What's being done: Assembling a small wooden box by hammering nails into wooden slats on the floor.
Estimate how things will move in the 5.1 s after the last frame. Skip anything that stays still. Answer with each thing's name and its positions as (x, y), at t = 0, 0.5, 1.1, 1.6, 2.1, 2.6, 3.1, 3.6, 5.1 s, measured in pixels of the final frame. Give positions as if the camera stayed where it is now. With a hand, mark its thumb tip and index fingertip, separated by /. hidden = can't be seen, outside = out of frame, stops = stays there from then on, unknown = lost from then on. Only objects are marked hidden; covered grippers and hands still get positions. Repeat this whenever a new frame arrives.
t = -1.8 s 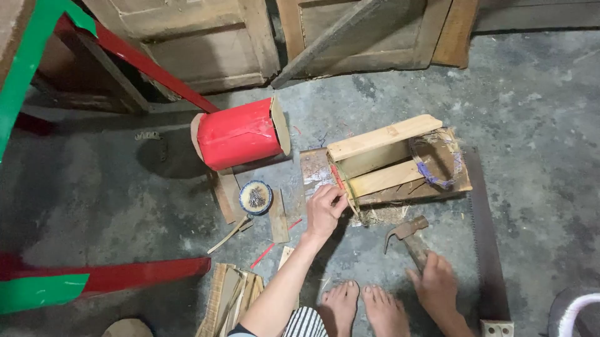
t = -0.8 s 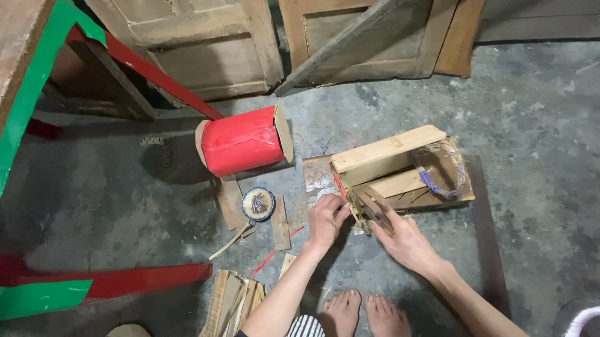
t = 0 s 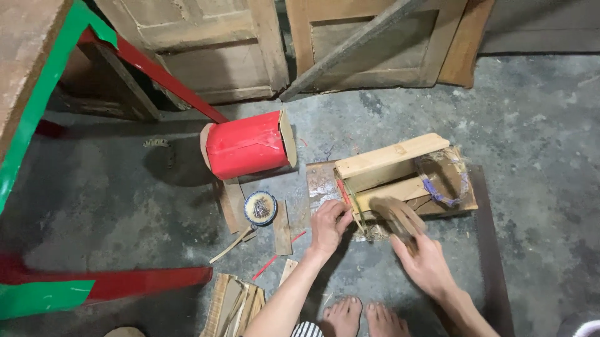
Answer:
claw hammer: (397, 221) (417, 277) (413, 285) stops
left hand: (351, 215)/(348, 210) (351, 213)/(349, 212) (349, 212)/(349, 215) (349, 209)/(347, 214) (350, 197)/(346, 202) (350, 199)/(344, 201) (349, 196)/(347, 198) (342, 193)/(344, 191) (345, 182)/(339, 176)
right hand: (396, 243)/(400, 242) (418, 297)/(427, 276) (454, 200)/(449, 195) (433, 198)/(435, 193) (424, 210)/(428, 213) (426, 207)/(434, 192) (428, 207)/(433, 189) (431, 206)/(437, 189) (425, 206)/(428, 209)

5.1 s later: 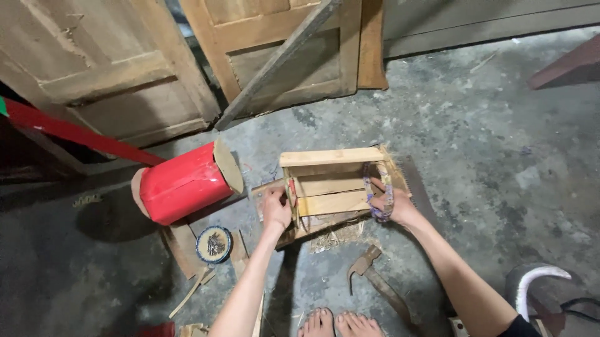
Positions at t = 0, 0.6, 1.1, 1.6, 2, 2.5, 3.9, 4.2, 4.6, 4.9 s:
left hand: (294, 196)/(288, 191) (292, 199)/(290, 195) (284, 205)/(287, 201) (290, 206)/(286, 203) (291, 208)/(287, 206) (290, 210)/(287, 207) (292, 213)/(287, 201) stops
right hand: (367, 202)/(371, 203) (366, 204)/(372, 189) (364, 207)/(371, 191) (365, 209)/(372, 193) (368, 193)/(371, 187) (369, 191)/(372, 185) (369, 204)/(374, 203) (373, 200)/(376, 197) (376, 203)/(374, 193) (371, 201)/(374, 192)

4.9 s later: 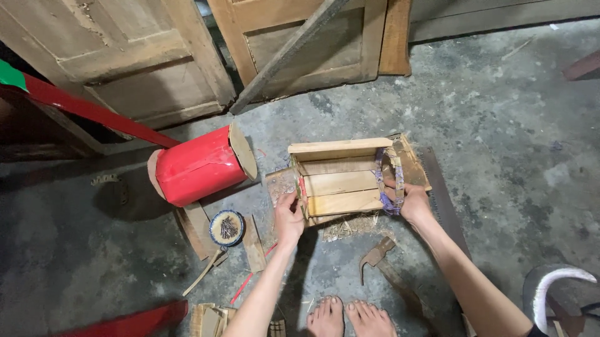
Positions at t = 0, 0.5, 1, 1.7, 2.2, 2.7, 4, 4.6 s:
claw hammer: (388, 271) (388, 271) (388, 271) (388, 271) (388, 271) (390, 270) (394, 196) (395, 197)
right hand: (384, 193)/(387, 184) (381, 194)/(385, 185) (405, 210)/(402, 193) (384, 195)/(386, 194) (399, 283)/(418, 268) (407, 311)/(416, 289) (407, 230)/(410, 204) (408, 232)/(413, 207)

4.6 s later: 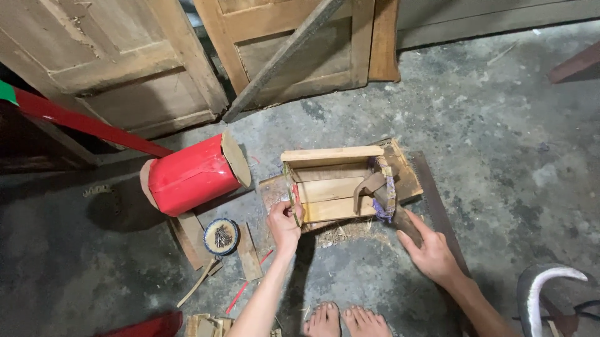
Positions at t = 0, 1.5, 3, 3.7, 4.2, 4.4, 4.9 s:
claw hammer: (388, 203) (416, 245) (400, 254) stops
right hand: (403, 238)/(406, 212) (417, 282)/(432, 261) (376, 165)/(373, 156) (371, 168)/(372, 158) (375, 195)/(380, 196) (373, 193)/(377, 198) (377, 195)/(383, 196)

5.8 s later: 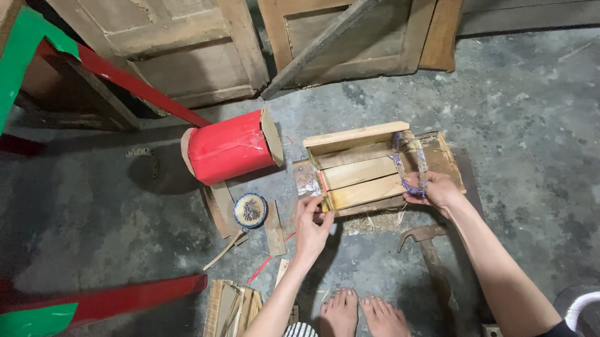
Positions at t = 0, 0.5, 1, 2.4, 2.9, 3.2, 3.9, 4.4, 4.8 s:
left hand: (332, 215)/(325, 198) (331, 210)/(327, 199) (327, 206)/(325, 196) (324, 200)/(320, 196) (325, 199)/(321, 194) (314, 205)/(317, 193) (327, 191)/(314, 183) (320, 198)/(313, 191) (326, 198)/(318, 197)
right hand: (406, 178)/(409, 179) (406, 179)/(408, 179) (405, 181)/(407, 181) (398, 184)/(405, 179) (398, 184)/(404, 180) (399, 185)/(406, 180) (403, 185)/(409, 179) (401, 179)/(405, 175) (412, 163)/(407, 166)

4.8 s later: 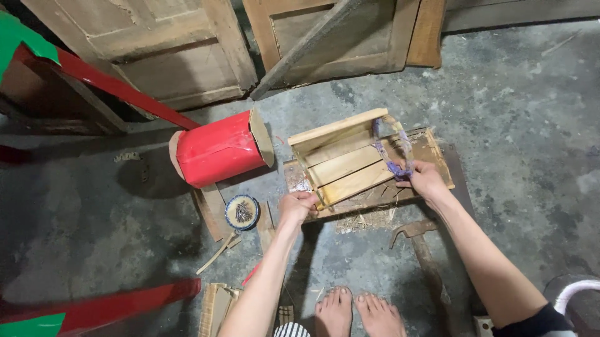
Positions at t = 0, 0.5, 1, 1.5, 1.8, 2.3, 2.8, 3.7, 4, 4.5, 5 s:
wooden slat frame with hoops: (351, 160) (354, 160) (358, 157) (361, 158) (363, 158) (354, 152) (353, 148) stops
left hand: (317, 198)/(310, 197) (323, 198)/(313, 198) (337, 202)/(325, 202) (334, 201)/(327, 203) (317, 194)/(303, 186) (316, 184)/(311, 182) (339, 200)/(332, 203) (352, 200)/(333, 192) (362, 210)/(347, 207) (369, 200)/(373, 191) (368, 199)/(372, 190)
right hand: (402, 161)/(397, 163) (389, 198)/(386, 188) (346, 217)/(346, 210) (343, 212)/(346, 204) (345, 211)/(347, 204) (353, 206)/(355, 198) (384, 194)/(382, 190) stops

